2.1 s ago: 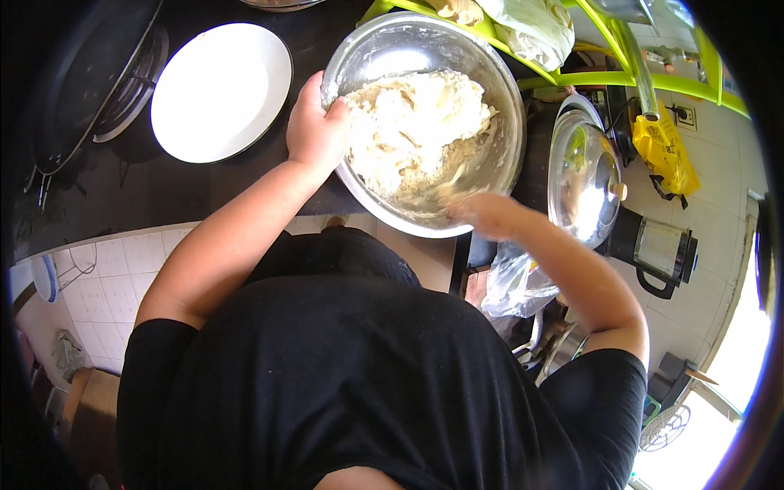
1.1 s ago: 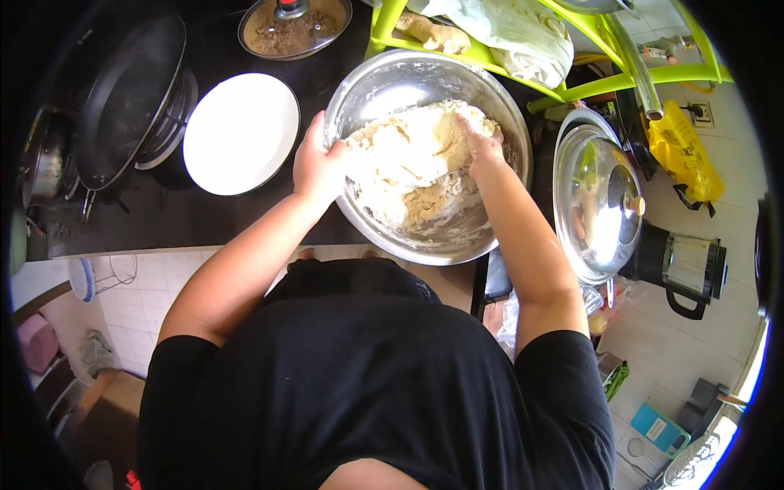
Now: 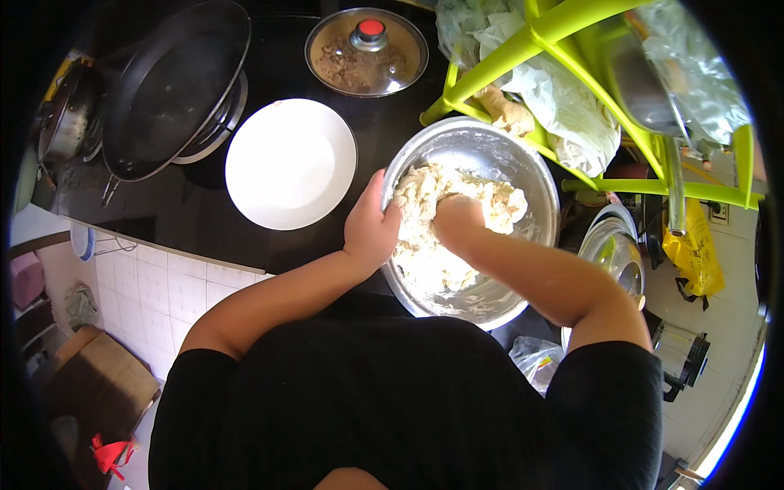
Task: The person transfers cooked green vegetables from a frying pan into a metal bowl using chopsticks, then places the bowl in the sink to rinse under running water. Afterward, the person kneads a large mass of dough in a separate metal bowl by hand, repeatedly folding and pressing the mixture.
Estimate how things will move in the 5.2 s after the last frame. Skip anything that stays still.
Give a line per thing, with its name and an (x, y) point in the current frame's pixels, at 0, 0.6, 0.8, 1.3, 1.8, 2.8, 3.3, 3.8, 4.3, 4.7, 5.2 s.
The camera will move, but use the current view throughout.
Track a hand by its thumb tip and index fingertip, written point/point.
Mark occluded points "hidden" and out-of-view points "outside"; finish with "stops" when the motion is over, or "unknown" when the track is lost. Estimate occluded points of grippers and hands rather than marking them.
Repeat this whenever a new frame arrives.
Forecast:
large mass of white dough: (443, 223) (448, 229) (450, 221) (441, 240) (443, 233) (446, 223) (438, 223) (438, 223) (438, 223) (442, 224) (465, 249)
left hand: (395, 202)/(382, 172) (390, 187)/(377, 159) (394, 190)/(381, 161) (396, 194)/(381, 166) (397, 205)/(384, 176) (418, 218)/(425, 193) (484, 242)/(486, 234) (476, 253)/(489, 241) (449, 212)/(450, 204) (451, 238)/(468, 202) (450, 214)/(459, 207)
right hand: (448, 224)/(448, 224) (502, 223)/(503, 202) (503, 192)/(514, 185) (467, 270)/(458, 243) (466, 220)/(450, 198) (451, 229)/(474, 200) (572, 256)/(516, 209) (547, 255)/(489, 272) (562, 260)/(521, 266) (456, 275)/(472, 239) (535, 304)/(523, 290)

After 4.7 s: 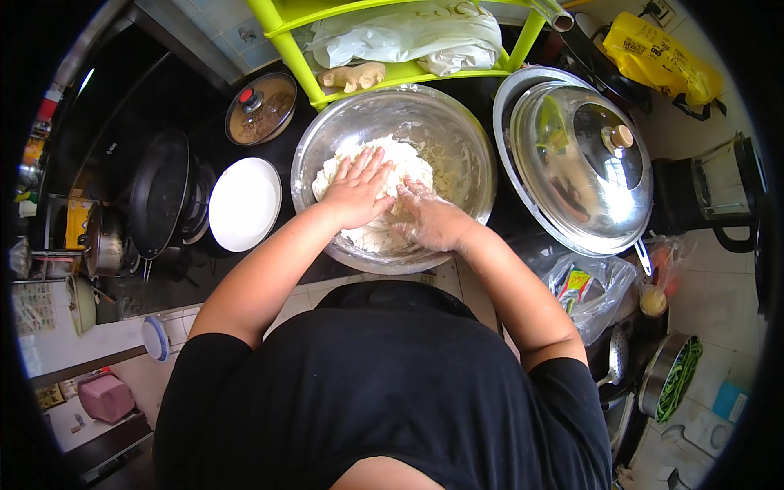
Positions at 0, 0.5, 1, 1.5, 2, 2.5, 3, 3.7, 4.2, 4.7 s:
large mass of white dough: (377, 192) (387, 198) (387, 198) (387, 198) (387, 198) (387, 198) (387, 198) (385, 195) (390, 190) (400, 190)
left hand: (389, 199)/(388, 162) (363, 178)/(366, 169) (375, 136)/(383, 134) (558, 399)/(560, 406) (562, 447)/(562, 456) (551, 424)/(556, 430) (353, 303)/(370, 293) (341, 174)/(350, 181) (363, 161)/(365, 163) (363, 112)/(379, 131)
right hand: (395, 224)/(405, 190) (458, 203)/(444, 198) (549, 423)/(537, 425) outside/(564, 489) (598, 476)/(602, 469) (579, 462)/(579, 458) (481, 342)/(477, 334) (401, 151)/(416, 151) (420, 182)/(437, 190) (412, 130)/(426, 143)

